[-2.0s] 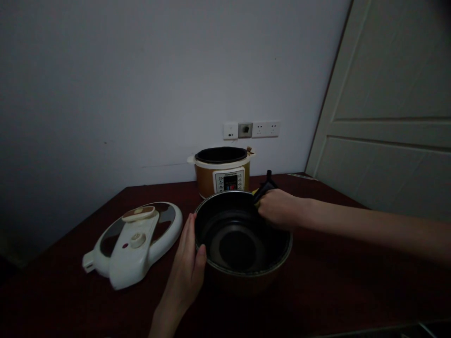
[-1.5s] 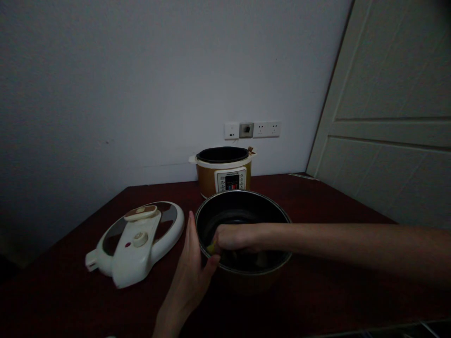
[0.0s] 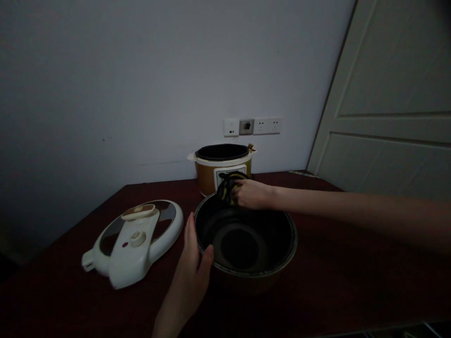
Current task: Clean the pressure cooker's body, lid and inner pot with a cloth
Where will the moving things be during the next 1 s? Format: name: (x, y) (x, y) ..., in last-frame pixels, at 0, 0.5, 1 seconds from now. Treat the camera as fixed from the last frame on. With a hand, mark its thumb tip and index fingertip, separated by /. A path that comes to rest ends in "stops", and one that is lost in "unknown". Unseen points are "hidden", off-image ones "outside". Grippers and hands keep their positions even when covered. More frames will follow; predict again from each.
yellow and gray cloth: (228, 188) (214, 254) (211, 241)
left hand: (207, 242)/(192, 216) (199, 243)/(189, 216) (194, 239)/(191, 216)
right hand: (240, 202)/(243, 206) (224, 258)/(224, 265) (224, 251)/(213, 257)

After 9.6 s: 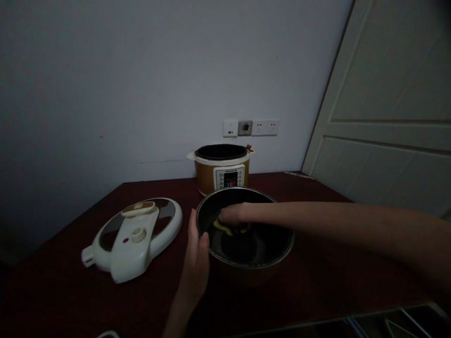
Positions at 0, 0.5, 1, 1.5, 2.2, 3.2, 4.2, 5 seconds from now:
gold inner pot with black interior: (245, 238) (244, 239) (247, 245) (246, 244) (247, 246) (236, 230) (232, 236) (238, 231)
yellow and gray cloth: (227, 226) (256, 238) (285, 237) (319, 235) (309, 253) (298, 239) (274, 204) (239, 242)
left hand: (204, 230)/(194, 212) (203, 229)/(196, 210) (228, 253)/(227, 222) (255, 276)/(238, 252) (258, 266)/(234, 264) (218, 206)/(206, 221) (209, 211)/(198, 230) (206, 210)/(195, 230)
right hand: (232, 228)/(228, 230) (247, 240)/(246, 234) unknown

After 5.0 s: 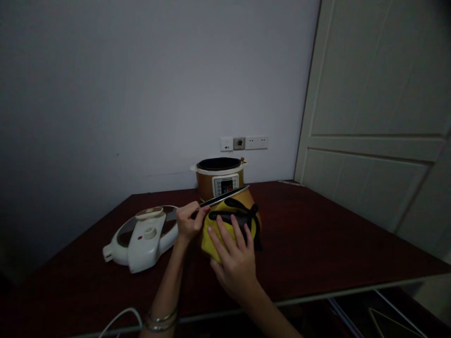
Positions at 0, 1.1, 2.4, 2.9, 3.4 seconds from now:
gold inner pot with black interior: (230, 221) (225, 226) (233, 219) (233, 216) (230, 210)
yellow and gray cloth: (230, 228) (246, 209) (270, 195) (268, 185) (258, 166)
left hand: (206, 205)/(197, 221) (204, 206)/(195, 222) (189, 196)/(186, 213) unknown
right hand: (210, 254)/(208, 229) (251, 221)/(240, 205) (276, 197)/(266, 194) (275, 188)/(264, 189) (260, 165)/(249, 172)

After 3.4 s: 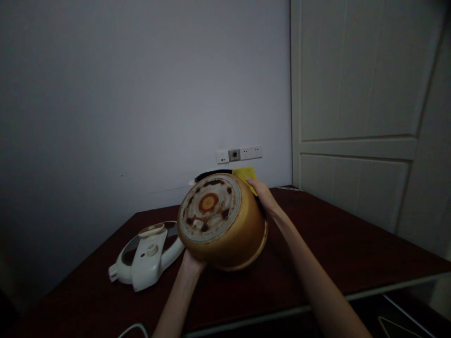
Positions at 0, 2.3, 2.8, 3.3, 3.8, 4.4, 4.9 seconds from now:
gold inner pot with black interior: (223, 222) (218, 230) (214, 234) (214, 232) (225, 231) (230, 224) (227, 229)
yellow and gray cloth: (246, 178) (265, 257) (248, 181) (227, 182) (206, 184) (228, 233) (255, 278)
right hand: (246, 178)/(239, 184) (267, 264)/(254, 244) (247, 171)/(247, 178) (218, 181)/(223, 183) (202, 191)/(209, 195) (216, 279)/(205, 247) (258, 321)/(241, 293)

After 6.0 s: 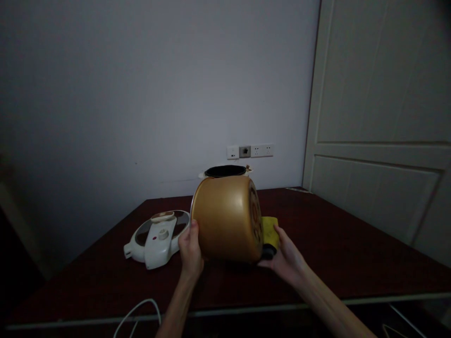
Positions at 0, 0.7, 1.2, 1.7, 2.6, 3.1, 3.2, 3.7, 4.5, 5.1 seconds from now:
gold inner pot with black interior: (226, 220) (230, 228) (234, 227) (235, 232) (236, 232) (239, 225) (237, 221) (232, 217) (223, 219) (234, 226)
yellow and gray cloth: (269, 236) (269, 231) (277, 216) (266, 205) (240, 179) (245, 222) (242, 233) (244, 266) (254, 181) (221, 181)
left hand: (196, 221)/(203, 225) (203, 211)/(205, 211) (202, 212)/(210, 222) (202, 229)/(211, 238) (203, 234)/(209, 241) (208, 223)/(211, 238) (206, 218)/(212, 231) (193, 213)/(202, 212) (187, 212)/(195, 211) (203, 210)/(210, 210)
right hand: (272, 226)/(259, 227) (269, 225)/(260, 224) (276, 211)/(268, 208) unknown

